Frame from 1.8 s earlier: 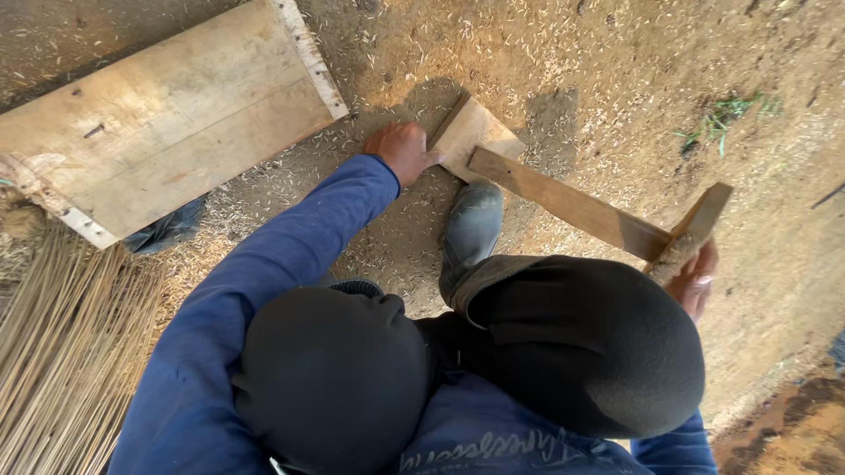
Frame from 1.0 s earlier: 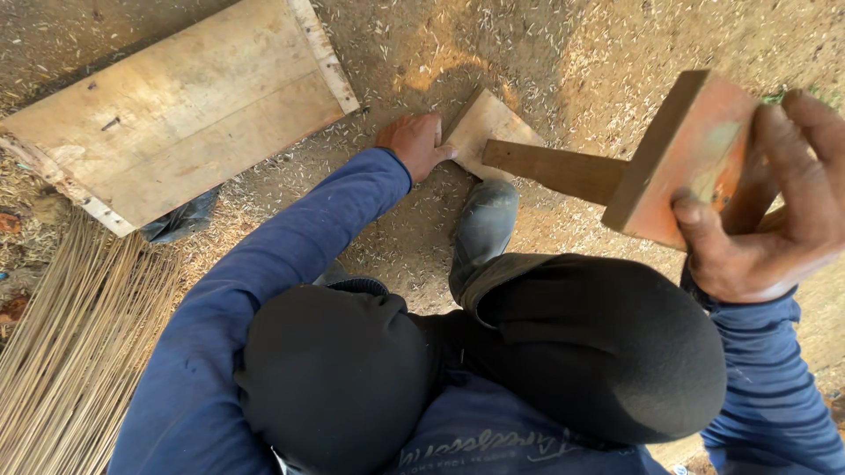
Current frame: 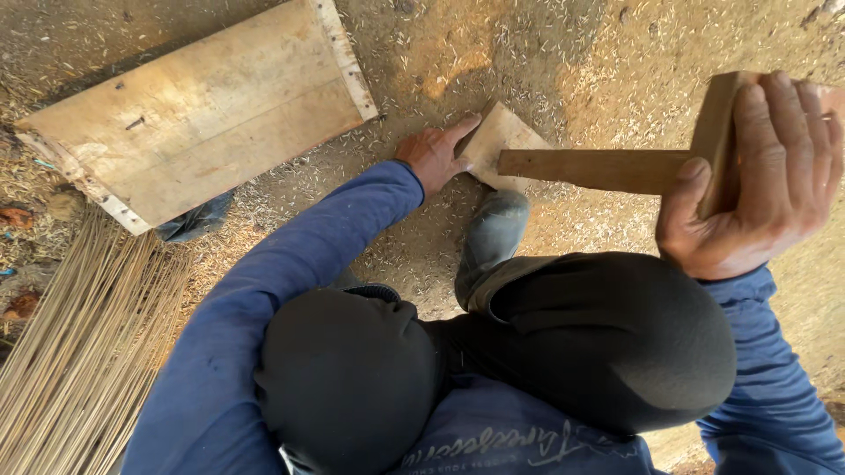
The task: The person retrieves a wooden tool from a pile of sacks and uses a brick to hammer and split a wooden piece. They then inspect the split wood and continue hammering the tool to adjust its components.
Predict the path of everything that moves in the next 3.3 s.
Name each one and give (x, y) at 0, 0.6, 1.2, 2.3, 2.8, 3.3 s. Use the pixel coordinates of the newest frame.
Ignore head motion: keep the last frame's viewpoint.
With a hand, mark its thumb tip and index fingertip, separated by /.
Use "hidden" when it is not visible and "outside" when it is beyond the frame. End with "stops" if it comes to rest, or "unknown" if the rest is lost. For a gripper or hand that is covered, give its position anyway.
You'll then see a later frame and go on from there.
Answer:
wooden tool with two square end plates: (614, 170) (606, 189) (607, 172) (583, 130) (583, 83) (573, 108)
left hand: (473, 163)/(481, 109) (481, 162)/(505, 82) (475, 158)/(497, 75) (483, 174)/(483, 94) (476, 174)/(476, 100) (484, 170)/(490, 87)
right hand: (708, 169)/(749, 104) (714, 164)/(786, 93) (734, 147)/(792, 80) unknown

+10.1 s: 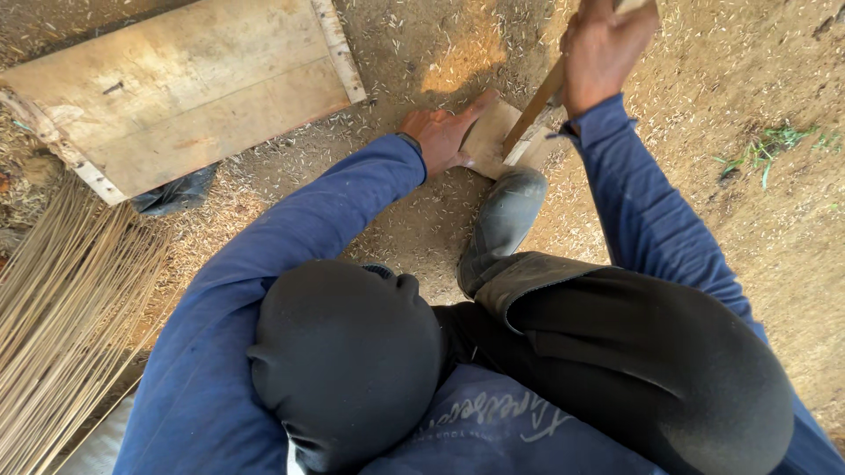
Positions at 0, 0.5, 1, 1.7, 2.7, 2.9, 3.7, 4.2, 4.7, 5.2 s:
wooden tool with two square end plates: (554, 82) (536, 82) (593, 113) (624, 172) (633, 155) (607, 171) (554, 117) (492, 55) (536, 102) (514, 71)
left hand: (489, 163)/(514, 71) (488, 166)/(516, 71) (488, 164)/(527, 68) (473, 158)/(503, 77) (482, 163)/(515, 76) (482, 158)/(518, 75) (424, 121)/outside (303, 102)/outside (230, 133)/(377, 4) outside/(364, 48)

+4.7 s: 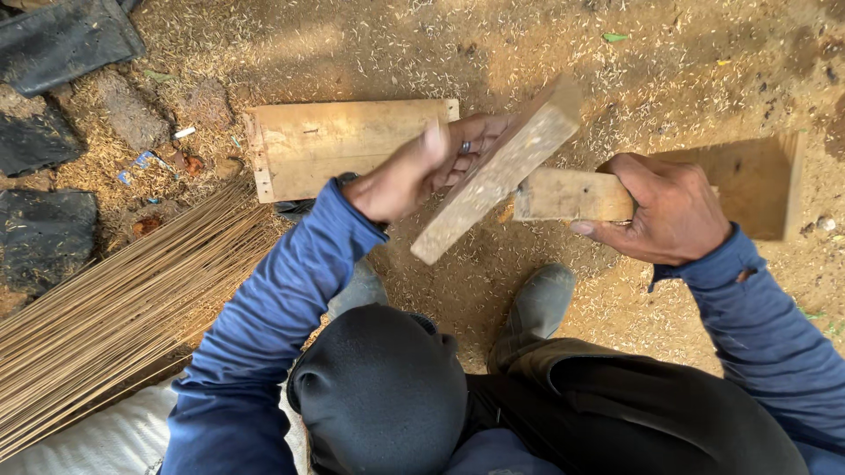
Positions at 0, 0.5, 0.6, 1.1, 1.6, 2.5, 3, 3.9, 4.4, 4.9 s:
wooden tool with two square end plates: (610, 198) (585, 190) (584, 191) (568, 198) (551, 200) (590, 201) (576, 212) (561, 233) (562, 234) (549, 228)
left hand: (448, 142)/(517, 122) (447, 103)/(476, 157) (443, 103)/(464, 128) (422, 97)/(458, 120) (398, 92)/(437, 122) (447, 122)/(478, 141) (452, 102)/(479, 148) (481, 102)/(465, 166) (453, 107)/(483, 122) (427, 115)/(457, 105)
right hand: (574, 225)/(612, 188) (552, 224)/(591, 187) (548, 221)/(587, 182) (528, 213)/(573, 193) (511, 214)/(560, 194) (547, 232)/(588, 191) (540, 237)/(570, 198) (540, 262)/(544, 230) (531, 264)/(559, 236) (514, 251)/(539, 221)

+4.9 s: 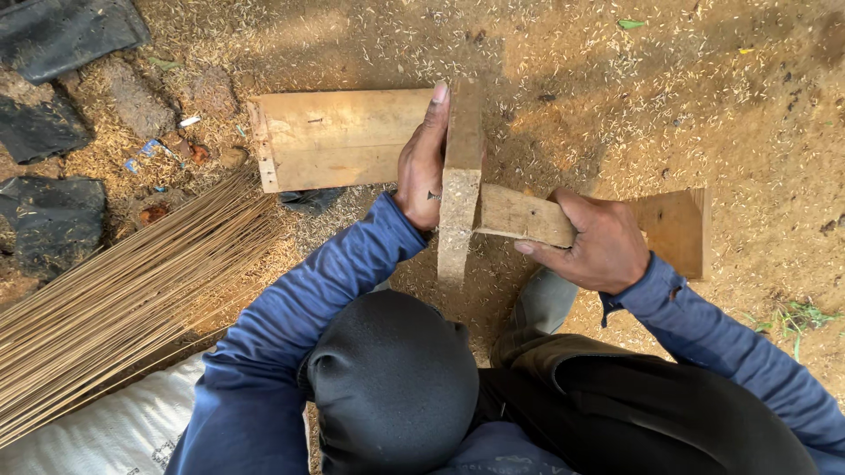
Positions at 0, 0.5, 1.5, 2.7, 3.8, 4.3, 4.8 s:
wooden tool with two square end plates: (557, 224) (542, 220) (579, 230) (566, 201) (585, 217) (583, 221) (575, 218)
left hand: (433, 106)/(465, 95) (410, 101)/(466, 126) (458, 108)/(478, 96) (393, 83)/(443, 107) (429, 97)/(459, 132) (465, 128)/(484, 115) (422, 108)/(453, 125)
right hand: (520, 247)/(548, 217) (500, 243)/(529, 215) (549, 260)/(571, 220) (553, 218)/(569, 189) (559, 230)/(577, 195) (574, 245)/(585, 196) (558, 237)/(571, 201)

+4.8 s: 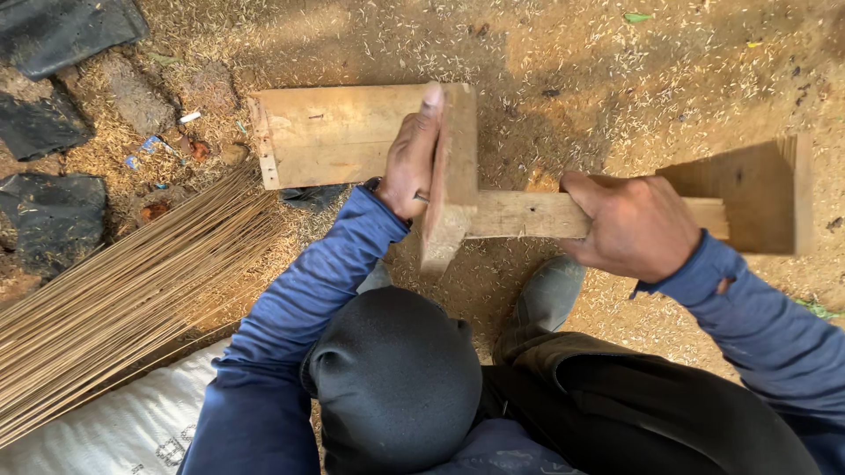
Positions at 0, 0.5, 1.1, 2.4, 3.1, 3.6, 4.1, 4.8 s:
wooden tool with two square end plates: (578, 215) (558, 238) (550, 221) (523, 238) (529, 234) (546, 219) (542, 222) (544, 208)
left hand: (424, 104)/(456, 121) (424, 123)/(431, 155) (433, 108)/(451, 144) (319, 156)/(365, 205) (319, 166)/(364, 209) (391, 131)/(410, 189) (400, 136)/(412, 188) (384, 129)/(402, 189)
right hand: (561, 233)/(575, 198) (540, 264)/(544, 245) (538, 243)/(545, 224) (521, 253)/(530, 225) (529, 253)/(533, 217) (556, 227)/(558, 202) (542, 241)/(552, 218) (553, 217)/(552, 192)

